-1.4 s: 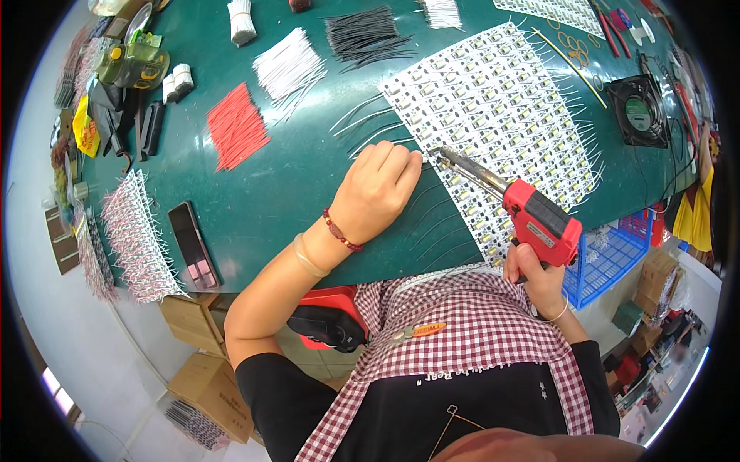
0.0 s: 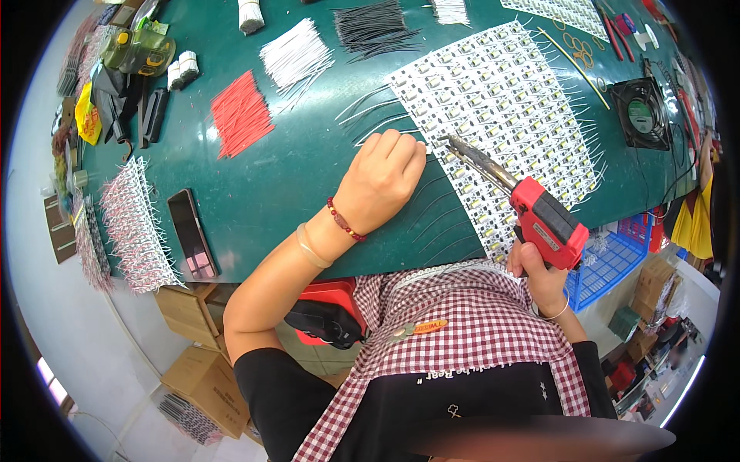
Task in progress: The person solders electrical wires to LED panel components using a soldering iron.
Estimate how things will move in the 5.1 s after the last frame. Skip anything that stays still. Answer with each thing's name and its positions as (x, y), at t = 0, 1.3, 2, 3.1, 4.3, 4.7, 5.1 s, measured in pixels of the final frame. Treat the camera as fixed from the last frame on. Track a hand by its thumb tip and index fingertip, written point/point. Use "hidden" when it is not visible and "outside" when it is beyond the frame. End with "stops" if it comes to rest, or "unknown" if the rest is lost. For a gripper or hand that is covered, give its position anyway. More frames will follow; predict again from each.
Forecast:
red soldering gun: (536, 213) (540, 230) (545, 220) (539, 213) (533, 240) stops
small bunch of white wires: (428, 149) (436, 164) (423, 154) (428, 150) (444, 178) stops
left hand: (411, 164)/(421, 147) (424, 177)/(425, 166) (404, 157)/(412, 152) (411, 162)/(422, 149) (424, 187)/(438, 179) (426, 193)/(431, 181) (428, 193)/(433, 181)
right hand: (521, 243)/(515, 223) (521, 261)/(516, 238) (526, 253)/(522, 225) (518, 245)/(517, 218) (514, 271)/(510, 271) stops

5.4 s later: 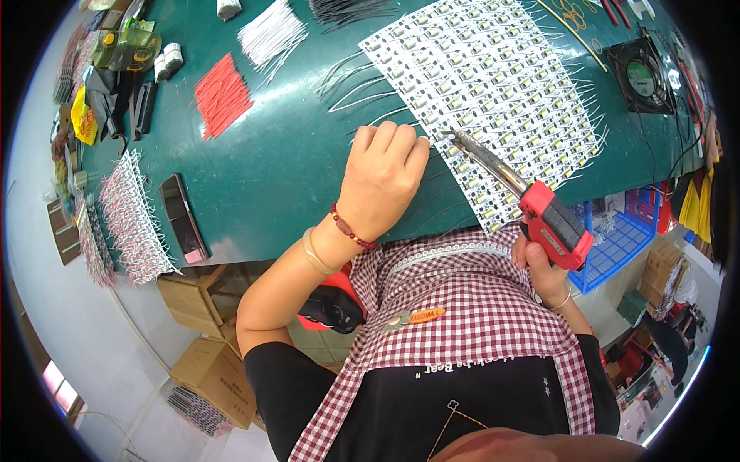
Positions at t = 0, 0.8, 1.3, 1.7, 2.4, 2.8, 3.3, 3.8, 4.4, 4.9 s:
red soldering gun: (543, 213) (536, 226) (538, 223) (541, 221) (541, 219) (539, 218) (536, 231) (529, 233) (539, 236) (538, 246)
small bunch of white wires: (430, 141) (437, 157) (435, 154) (432, 153) (433, 149) (430, 147) (437, 166) (438, 165) (435, 166) (446, 182)
left hand: (412, 156)/(421, 146) (416, 169)/(431, 158) (415, 165)/(428, 156) (411, 163)/(426, 154) (411, 162)/(424, 152) (407, 159)/(421, 151) (414, 175)/(429, 168) (417, 174)/(430, 165) (418, 174)/(429, 166) (426, 190)/(438, 183)
right hand: (522, 246)/(519, 252) (514, 260)/(509, 245) (517, 256)/(514, 236) (522, 254)/(517, 224) (522, 250)/(516, 232) (521, 252)/(516, 224) (514, 264)/(509, 256) (506, 267)/(506, 257) (510, 272)/(509, 262) (514, 279)/(513, 269)

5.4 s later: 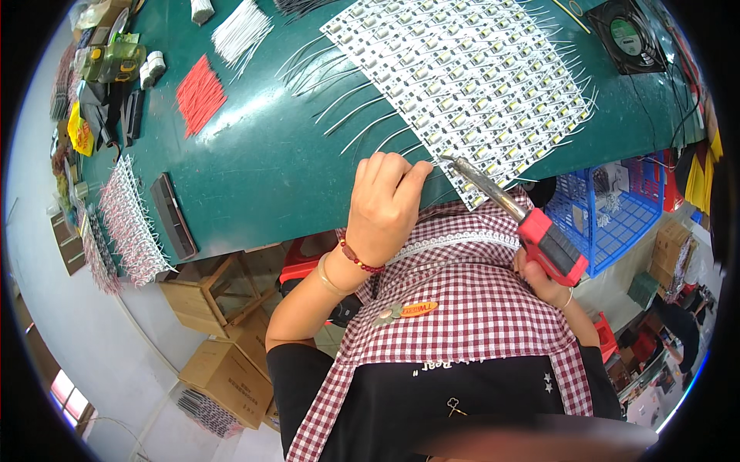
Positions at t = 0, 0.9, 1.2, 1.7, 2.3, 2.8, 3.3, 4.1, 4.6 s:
red soldering gun: (540, 236) (542, 243) (537, 245) (535, 245) (545, 241) (542, 247) (535, 246) (550, 232) (580, 192)
small bunch of white wires: (435, 165) (443, 175) (444, 174) (442, 173) (438, 170) (442, 179) (445, 181) hidden hidden
left hand: (413, 177)/(426, 167) (423, 185)/(435, 176) (422, 183)/(434, 176) (422, 182)/(434, 175) (422, 182)/(429, 174) (429, 181)/(432, 180) (429, 180)/(432, 182) (405, 180)/(398, 179) (250, 69)/(244, 70)
right hand: (516, 270)/(516, 257) (519, 275)/(518, 262) (516, 275)/(517, 263) (515, 274)/(517, 261) (519, 273)/(519, 262) (520, 275)/(520, 265) (518, 272)/(520, 261) (519, 263)/(520, 252) (569, 224)/(552, 194)

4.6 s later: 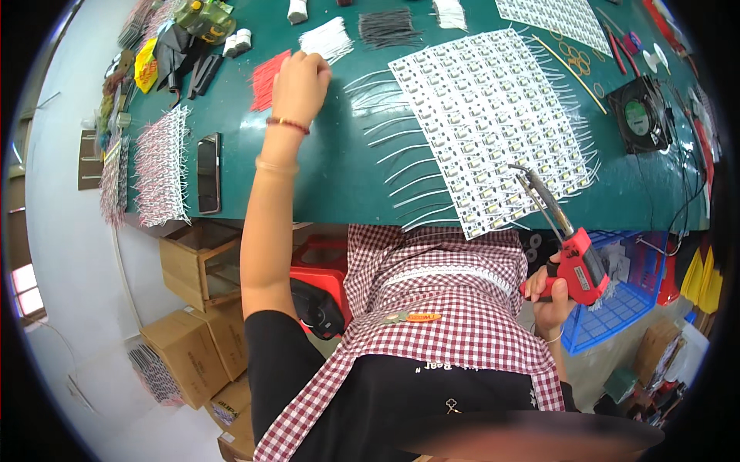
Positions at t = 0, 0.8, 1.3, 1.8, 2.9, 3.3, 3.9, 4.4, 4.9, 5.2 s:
red soldering gun: (577, 256) (581, 257) (570, 271) (539, 293) (543, 296) (593, 241) (595, 216) stops
single white wire: hidden (337, 52) (415, 149) (462, 233) (458, 229) (423, 243) stops
small bunch of red wires: hidden hidden hidden hidden hidden hidden hidden (284, 88) (274, 85) (234, 92)
left hand: (330, 76)/(325, 75) (338, 58)/(338, 53) (402, 147)/(401, 145) (446, 230)/(447, 226) (445, 228)/(445, 224) (288, 102)/(280, 89) (278, 89)/(276, 87) (287, 98)/(285, 95) (277, 89)/(278, 84) (254, 89)/(258, 85)
right hand: (561, 281)/(552, 255) (566, 280)/(556, 253) (558, 296)/(547, 265) (524, 320)/(518, 291) (521, 318)/(516, 308) (584, 267)/(566, 232) (587, 242)/(570, 213) (583, 241)/(567, 213) stops

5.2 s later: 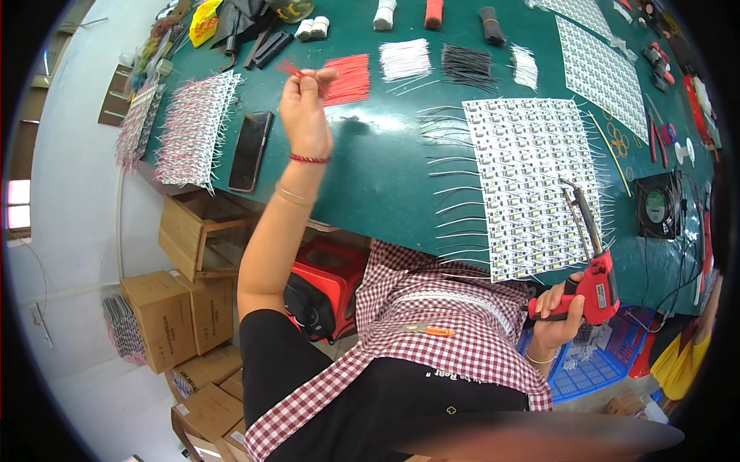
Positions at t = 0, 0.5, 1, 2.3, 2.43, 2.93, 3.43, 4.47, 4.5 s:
red soldering gun: (597, 276) (597, 272) (595, 269) (596, 270) (596, 269) (596, 270) (551, 229) (534, 235) (532, 236)
small bunch of red wires: (296, 72) (348, 113) (366, 122) (370, 118) (385, 127) (404, 138) (506, 256) stops
left hand: (318, 75)/(322, 73) (346, 107)/(358, 104) (371, 124)/(376, 109) (371, 114)/(381, 115) (391, 127)/(402, 125) (404, 144)/(414, 141) (496, 259)/(497, 255) stops
right hand: (584, 296)/(575, 272) (584, 293)/(574, 268) (584, 289)/(572, 266) (584, 290)/(573, 265) (584, 289)/(572, 265) (582, 291)/(572, 264) (510, 261)/(524, 239) (504, 269)/(524, 241) (504, 269)/(525, 241)

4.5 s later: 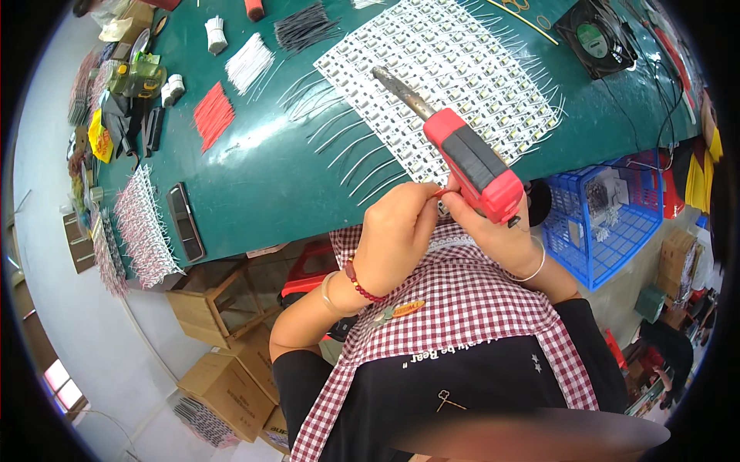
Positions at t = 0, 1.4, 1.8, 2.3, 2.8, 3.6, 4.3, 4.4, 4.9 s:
red soldering gun: (460, 150) (449, 66) (449, 86) (453, 92) (457, 88) (478, 109) (477, 118) (477, 119) (514, 115)
small bunch of red wires: (442, 193) (334, 82) (343, 83) (346, 85) (349, 87) (359, 97) stops
left hand: (431, 198)/(435, 189) (321, 95)/(327, 80) (330, 98)/(335, 78) unknown
right hand: (448, 202)/(455, 160) (442, 100)/(448, 115) (437, 125)/(445, 109) (441, 132)/(448, 115) (452, 118)/(457, 130) (468, 147)/(471, 141) (465, 161)/(469, 143) (466, 161)/(470, 143) (506, 152)/(495, 134)

